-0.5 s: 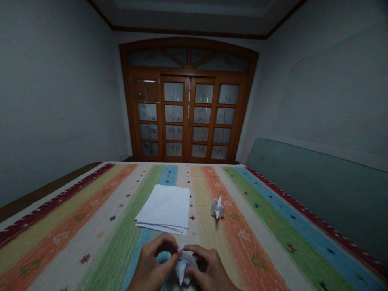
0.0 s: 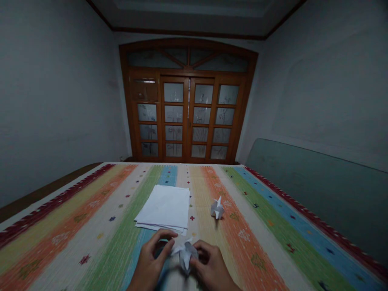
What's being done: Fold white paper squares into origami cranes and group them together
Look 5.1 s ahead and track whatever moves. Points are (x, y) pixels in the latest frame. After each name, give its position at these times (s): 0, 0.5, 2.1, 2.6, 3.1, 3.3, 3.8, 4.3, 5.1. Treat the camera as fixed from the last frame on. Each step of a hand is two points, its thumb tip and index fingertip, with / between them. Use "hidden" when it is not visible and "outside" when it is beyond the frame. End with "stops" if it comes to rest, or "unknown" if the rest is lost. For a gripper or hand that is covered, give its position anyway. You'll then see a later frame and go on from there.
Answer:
white origami crane: (185, 253) (203, 229) (236, 217) stops
creased white paper square: (166, 206) (166, 206) (166, 206) (166, 206) (166, 206) (166, 206) (172, 222) (185, 242) (182, 238)
left hand: (175, 240)/(176, 239) (172, 235)/(172, 240) (176, 238)/(175, 246) (176, 238)/(175, 246) (178, 239)/(176, 247) (178, 240)/(176, 248) (179, 262)/(184, 267) (181, 264)/(187, 244) (178, 256)/(183, 240)
right hand: (185, 260)/(187, 259) (198, 232)/(201, 237) (250, 224)/(246, 203) (208, 221)/(199, 215) (183, 230)/(178, 217) (183, 227)/(179, 222) (196, 242)/(191, 247) (203, 277)/(207, 279) (184, 245)/(182, 225)

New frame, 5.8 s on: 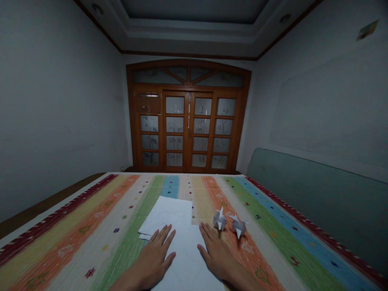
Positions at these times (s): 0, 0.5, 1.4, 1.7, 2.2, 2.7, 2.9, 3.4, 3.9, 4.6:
left hand: (171, 253)/(177, 232) (164, 253)/(169, 231) (158, 262)/(168, 253) (157, 257)/(165, 258) (164, 247)/(168, 253) (163, 245)/(167, 235) (162, 245)/(164, 250) (155, 251)/(159, 223) (161, 264)/(171, 247) (163, 262)/(170, 255)
right hand: (199, 247)/(199, 228) (202, 250)/(202, 231) (217, 261)/(202, 247) (218, 261)/(203, 252) (210, 265)/(202, 252) (211, 251)/(198, 249) (207, 258)/(197, 246) (207, 266)/(203, 228) (206, 282)/(197, 256) (208, 275)/(199, 257)

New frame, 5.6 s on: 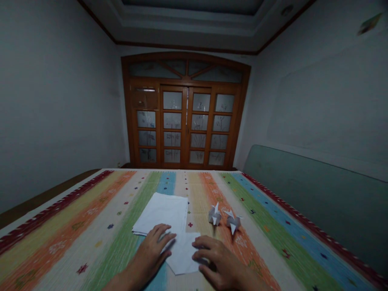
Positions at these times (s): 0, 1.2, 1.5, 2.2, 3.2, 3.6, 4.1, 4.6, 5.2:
creased white paper square: (184, 251) (181, 251) (181, 251) (183, 250) (185, 251) (186, 252) (179, 257) stops
left hand: (169, 248)/(177, 236) (163, 253)/(167, 228) (167, 263)/(173, 233) (174, 263)/(181, 253) (170, 248)/(176, 242) (169, 262)/(181, 240) (172, 275)/(178, 235) (174, 276)/(181, 240) (172, 274)/(181, 240)
right hand: (203, 271)/(194, 262) (202, 275)/(190, 262) (202, 276)/(191, 260) (203, 279)/(191, 257) (201, 247)/(203, 252) (200, 257)/(194, 242) outside/(183, 251) outside/(181, 253) outside/(181, 253)

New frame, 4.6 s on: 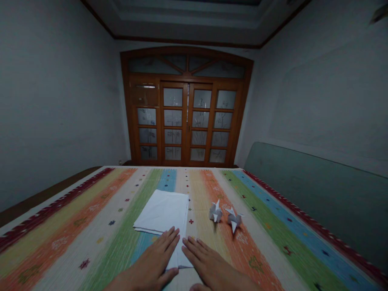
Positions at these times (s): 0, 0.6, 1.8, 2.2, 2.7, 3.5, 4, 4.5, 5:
creased white paper square: (179, 255) (179, 254) (183, 251) (183, 254) (183, 261) (179, 263) (181, 265) (182, 267) (182, 269)
left hand: (175, 272)/(182, 237) (173, 270)/(181, 237) (173, 261)/(185, 251) (171, 267)/(184, 255) (164, 268)/(184, 246) (171, 250)/(178, 245) (159, 268)/(180, 256) (162, 274)/(186, 248) (172, 289)/(185, 249)
right hand: outside/(182, 250) (190, 290)/(182, 249) (191, 269)/(182, 251) (193, 273)/(182, 250) (198, 283)/(178, 251) (198, 281)/(178, 256) (200, 269)/(183, 256) (204, 279)/(182, 249) (200, 283)/(182, 249)

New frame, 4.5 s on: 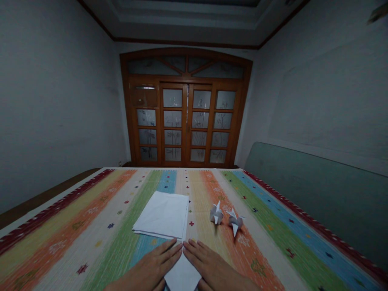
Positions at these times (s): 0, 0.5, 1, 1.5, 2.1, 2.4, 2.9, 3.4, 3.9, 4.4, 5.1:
left hand: (162, 278)/(186, 252) outside/(185, 252) (174, 290)/(184, 253) (167, 276)/(187, 255) (174, 258)/(182, 252) (173, 258)/(179, 253) (172, 258)/(177, 234) (173, 258)/(179, 233) (173, 251)/(176, 235) (176, 264)/(180, 240) (176, 263)/(181, 245)
right hand: (204, 283)/(182, 253) (201, 287)/(182, 252) (197, 273)/(183, 257) (197, 265)/(185, 259) (199, 264)/(189, 254) (200, 264)/(194, 259) (196, 260)/(187, 245) (194, 257)/(188, 243) (196, 257)/(188, 245) (196, 257)/(188, 246) (195, 260)/(186, 250)

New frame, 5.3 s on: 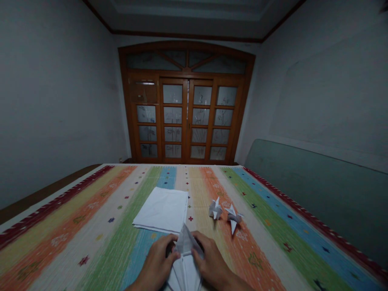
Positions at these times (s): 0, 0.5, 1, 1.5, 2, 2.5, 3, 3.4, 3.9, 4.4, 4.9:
creased white paper square: (186, 259) (185, 265) (186, 268) (187, 269) (188, 268) (187, 268) (186, 265) (185, 261) (184, 264) (183, 267) (182, 270)
left hand: (176, 256)/(181, 241) (181, 254)/(180, 259) (180, 257)/(181, 260) (180, 259)/(180, 261) (180, 261)/(180, 261) (183, 249)/(183, 259) (181, 246)/(180, 258) (180, 264)/(183, 252) (174, 265)/(180, 250) (181, 259)/(180, 254) (170, 267)/(179, 253)
right hand: (193, 252)/(185, 243) (181, 257)/(183, 248) (186, 249)/(183, 253) (185, 247)/(181, 253) (186, 242)/(182, 252) (185, 243)/(181, 245) (181, 254)/(181, 246) (185, 259)/(184, 235) (185, 256)/(184, 234) (184, 263)/(179, 245) (186, 262)/(181, 243)

